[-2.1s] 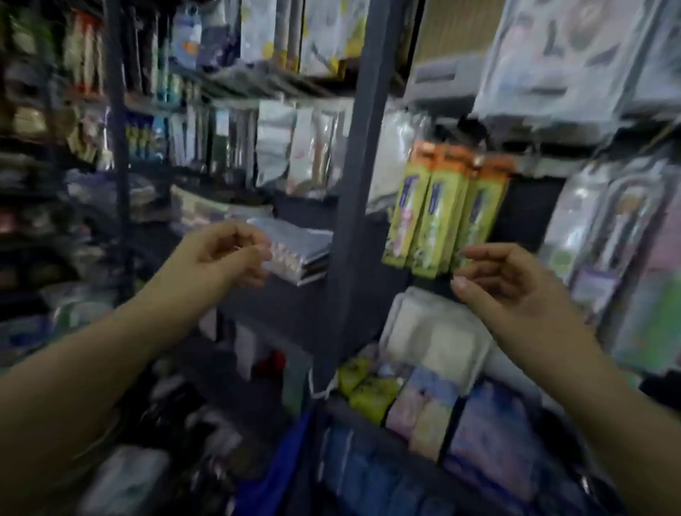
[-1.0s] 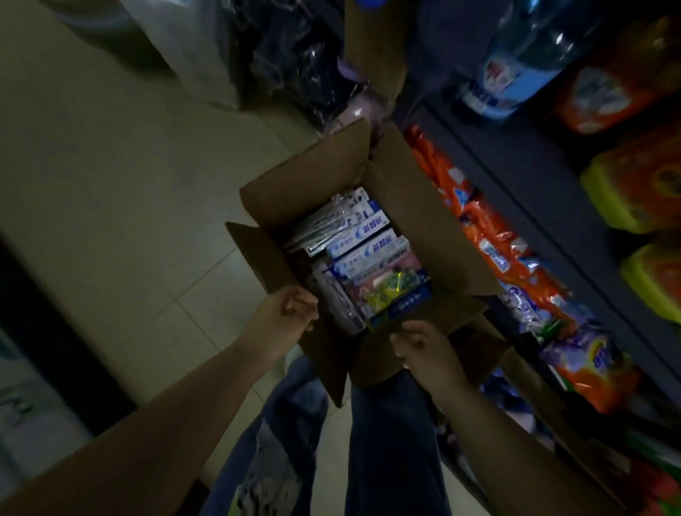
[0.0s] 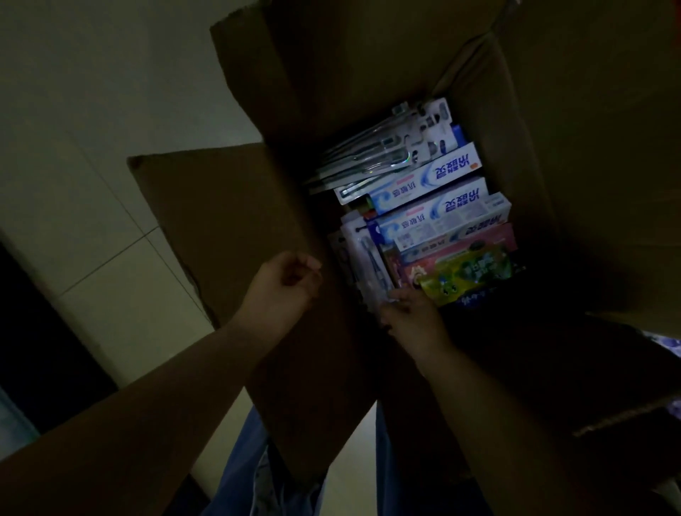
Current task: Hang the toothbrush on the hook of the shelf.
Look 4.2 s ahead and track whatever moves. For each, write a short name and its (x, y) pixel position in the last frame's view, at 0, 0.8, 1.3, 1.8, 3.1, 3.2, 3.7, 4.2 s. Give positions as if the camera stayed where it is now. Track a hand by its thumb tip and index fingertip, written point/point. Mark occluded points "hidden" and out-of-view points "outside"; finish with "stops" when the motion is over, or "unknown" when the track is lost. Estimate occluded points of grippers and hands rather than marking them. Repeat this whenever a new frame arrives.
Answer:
white toothbrush pack: (378, 163) (378, 163) (375, 164) (379, 168) (329, 226) (323, 221) (304, 232) (301, 230)
white toothbrush pack: hidden (371, 147) (371, 147) (372, 150) (359, 225) (348, 219) (323, 226) (325, 223)
white toothbrush pack: hidden hidden hidden hidden (404, 113) (404, 113) (384, 135) (390, 132)
left hand: (316, 270)/(322, 268) (301, 189)/(304, 185) (307, 193)/(307, 186) (304, 194)/(304, 188) (344, 234)/(349, 223) (332, 226)/(339, 216) (317, 230)/(322, 226) (314, 227)/(323, 224)
right hand: (377, 302)/(381, 297) (384, 174)/(386, 184) (389, 149)/(398, 162) (393, 131)/(405, 147) (384, 149)/(369, 152) (391, 155)/(382, 158) (395, 130)/(393, 134) (410, 137)/(409, 137)

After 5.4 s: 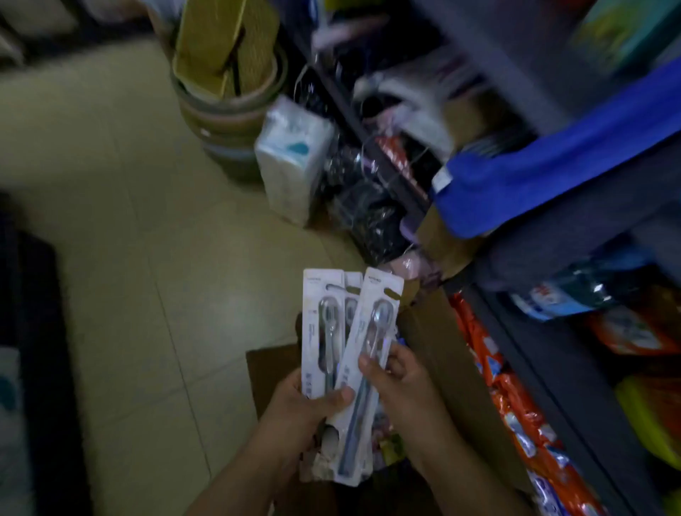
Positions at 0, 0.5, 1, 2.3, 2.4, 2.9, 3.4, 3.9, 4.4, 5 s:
white toothbrush pack: (350, 319) outside hidden hidden hidden hidden hidden hidden hidden hidden
left hand: (351, 394)/(349, 371) (614, 433)/(515, 330) unknown
right hand: (359, 355)/(360, 347) outside unknown

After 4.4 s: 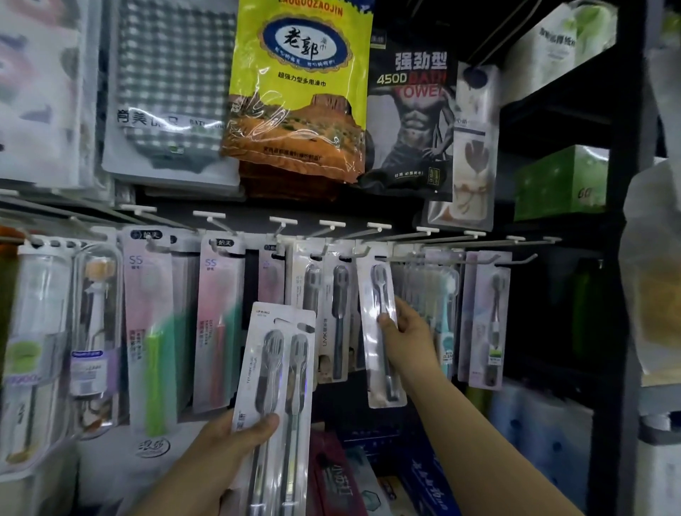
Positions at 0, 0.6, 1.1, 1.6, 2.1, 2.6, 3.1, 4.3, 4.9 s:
white toothbrush pack: (263, 415) (279, 409) (285, 414) (270, 410) (258, 413) (284, 402) (366, 337) (369, 328) hidden
white toothbrush pack: (296, 417) (311, 409) (319, 411) (369, 332) (372, 323) (373, 319) hidden hidden hidden
white toothbrush pack: (381, 325) (369, 314) (369, 314) hidden hidden hidden hidden hidden hidden
left hand: (283, 409)/(280, 404) (300, 406)/(300, 394) (311, 405)/(312, 395) (294, 406)/(298, 398) (283, 408)/(288, 399) (309, 396)/(310, 387) (283, 414)/(287, 398) outside/(130, 514) unknown
right hand: (383, 311)/(394, 293) (369, 343)/(392, 320) (327, 405)/(318, 421) (386, 330)/(379, 333) (390, 333)/(383, 335) (294, 432)/(290, 425) (363, 362)/(367, 363) (310, 475)/(310, 447) unknown

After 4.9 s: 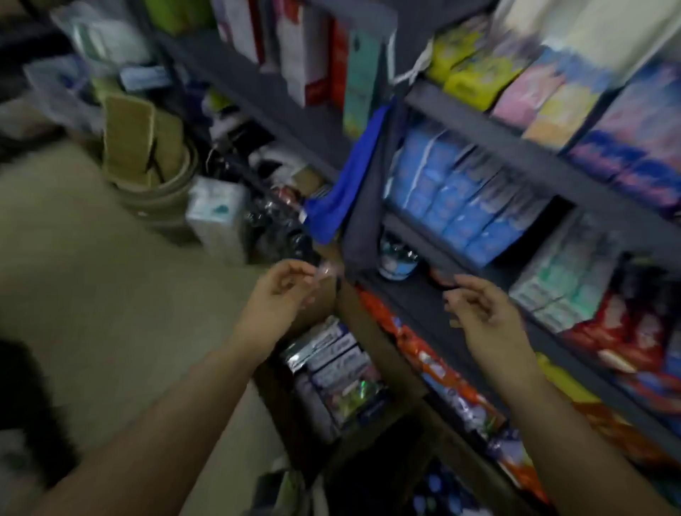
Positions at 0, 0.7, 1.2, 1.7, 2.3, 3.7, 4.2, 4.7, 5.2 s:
white toothbrush pack: (316, 346) (316, 346) (316, 346) (313, 348) (308, 347) (287, 374) (289, 374) (289, 352) (287, 314)
pink and blue toothbrush pack: hidden (303, 341) (303, 341) (303, 341) (303, 341) (303, 341) (304, 346) (312, 345) (329, 316)
pink and blue toothbrush pack: hidden hidden hidden hidden hidden (304, 339) (305, 338) (311, 345) (321, 304)
left hand: (311, 285)/(315, 280) (290, 372)/(292, 368) (292, 359)/(293, 356) (293, 359)/(295, 357) (293, 362)/(294, 358) (286, 366)/(289, 364) (287, 366)/(290, 362) (288, 348)/(288, 348) (296, 316)/(300, 302)
right hand: (448, 296)/(448, 283) (335, 388)/(336, 385) (325, 357)/(331, 351) (324, 342)/(338, 330) (317, 342)/(330, 329) (314, 328)/(321, 329) (318, 330)/(320, 327) (334, 322)/(334, 318) (361, 238)/(354, 238)

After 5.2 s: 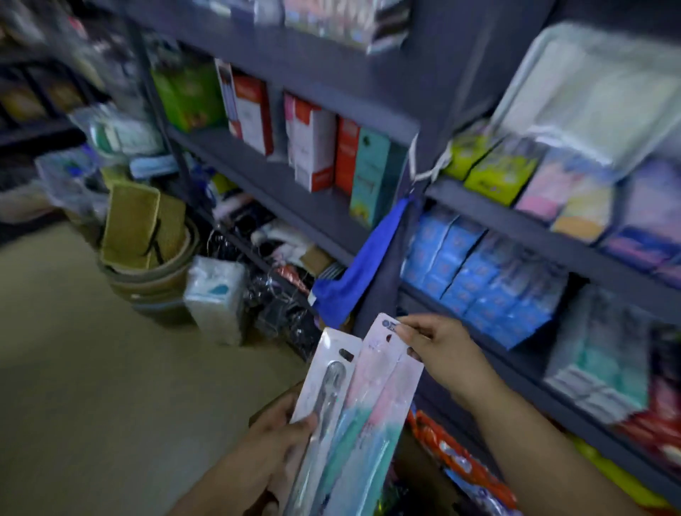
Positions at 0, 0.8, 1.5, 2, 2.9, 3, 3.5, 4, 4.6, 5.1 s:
white toothbrush pack: (319, 426) outside hidden hidden hidden hidden hidden hidden hidden hidden
pink and blue toothbrush pack: (356, 410) outside hidden hidden hidden hidden hidden hidden hidden hidden
left hand: (333, 430)/(328, 404) outside outside unknown
right hand: (394, 327)/(388, 327) outside outside unknown

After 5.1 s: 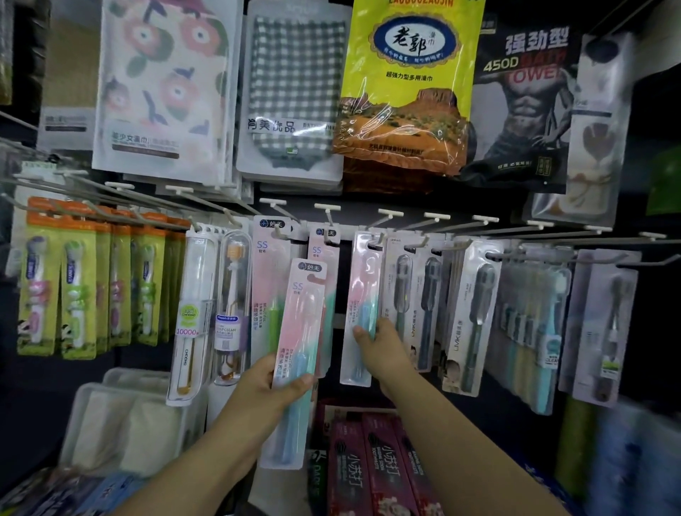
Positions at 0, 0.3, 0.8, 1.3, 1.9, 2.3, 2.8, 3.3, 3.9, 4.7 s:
pink and blue toothbrush pack: (295, 364) (296, 367) (339, 344) (362, 313) (358, 298) hidden hidden hidden hidden hidden
left hand: (313, 374)/(312, 355) (313, 374)/(311, 351) (323, 377)/(322, 367) (298, 379)/(301, 371) (217, 446)/(221, 442) outside unknown
right hand: (355, 324)/(368, 319) (339, 399)/(354, 398) (339, 341)/(338, 344) (366, 304)/(365, 308) (352, 402)/(355, 385) outside unknown

